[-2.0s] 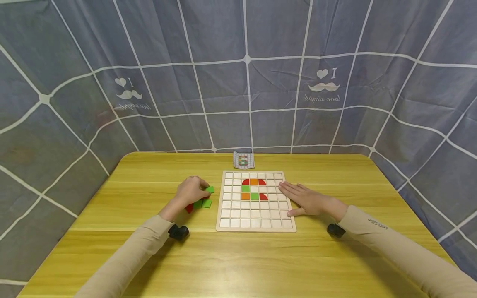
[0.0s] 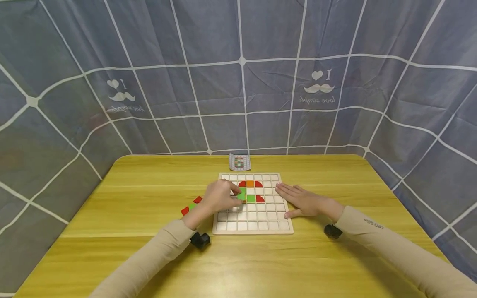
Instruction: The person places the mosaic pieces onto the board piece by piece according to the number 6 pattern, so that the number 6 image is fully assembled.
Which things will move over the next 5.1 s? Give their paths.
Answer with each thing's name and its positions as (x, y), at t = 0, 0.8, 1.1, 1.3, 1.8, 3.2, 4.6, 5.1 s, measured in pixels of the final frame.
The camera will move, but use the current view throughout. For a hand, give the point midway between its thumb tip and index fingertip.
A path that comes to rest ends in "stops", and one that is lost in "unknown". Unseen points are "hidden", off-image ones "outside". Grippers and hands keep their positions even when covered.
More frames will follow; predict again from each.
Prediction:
green square tile: (241, 197) (256, 203) (260, 205) stops
left hand: (240, 198) (254, 205) (257, 206) (258, 207) (260, 207) (260, 208) (257, 206) (253, 201)

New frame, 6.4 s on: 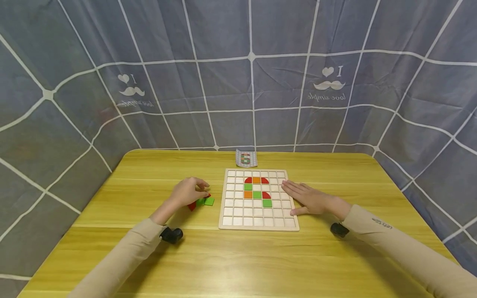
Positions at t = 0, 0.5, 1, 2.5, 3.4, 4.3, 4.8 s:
red quarter-circle tile: (207, 195) (207, 195) (209, 193) (210, 191) (227, 194) (257, 203) (266, 209)
left hand: (206, 191) (204, 194) (205, 191) (208, 192) (225, 195) (255, 206) (265, 211)

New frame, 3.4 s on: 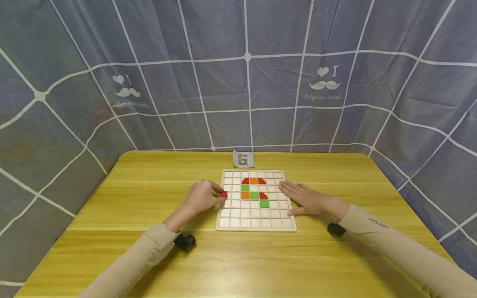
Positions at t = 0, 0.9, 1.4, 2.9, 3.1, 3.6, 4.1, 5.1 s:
red quarter-circle tile: (224, 195) (254, 203) (263, 210) stops
left hand: (221, 196) (252, 206) (262, 211) (263, 213) (261, 212) (246, 202) (228, 198) (208, 202)

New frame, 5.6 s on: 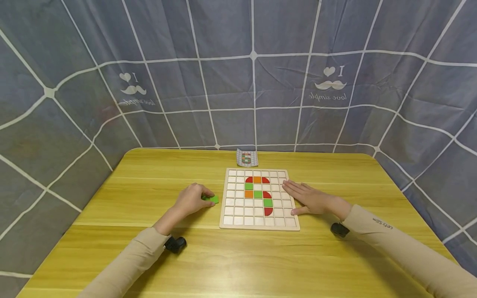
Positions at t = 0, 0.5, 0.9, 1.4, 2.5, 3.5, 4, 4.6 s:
green square tile: (214, 199) (214, 200) (215, 199) (218, 198) (250, 205) (259, 210) stops
left hand: (212, 201) (212, 201) (213, 202) (215, 200) (248, 207) (258, 211) (258, 212) (243, 206)

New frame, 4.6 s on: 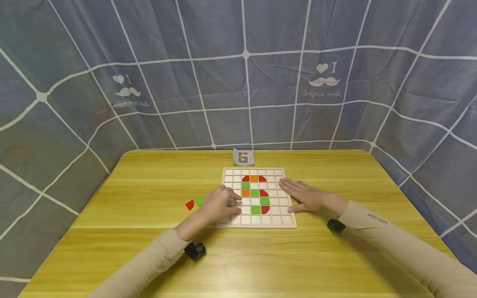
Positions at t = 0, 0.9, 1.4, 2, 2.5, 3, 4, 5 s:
red quarter-circle tile: hidden (190, 204) (189, 204) (189, 204) (189, 204) (191, 203) (221, 200) (241, 207)
left hand: (239, 206) (199, 204) (187, 207) (186, 204) (189, 205) (191, 203) (221, 202) (242, 209)

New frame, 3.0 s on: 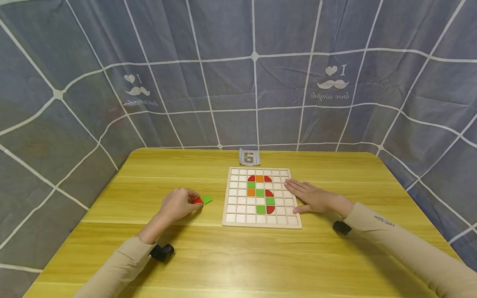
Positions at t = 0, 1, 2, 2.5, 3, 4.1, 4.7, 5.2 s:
red quarter-circle tile: (198, 201) (227, 199) (247, 206) (251, 208) stops
left hand: (198, 202) (228, 201) (249, 209) (252, 209) (252, 209) (218, 193) (207, 199) (204, 202)

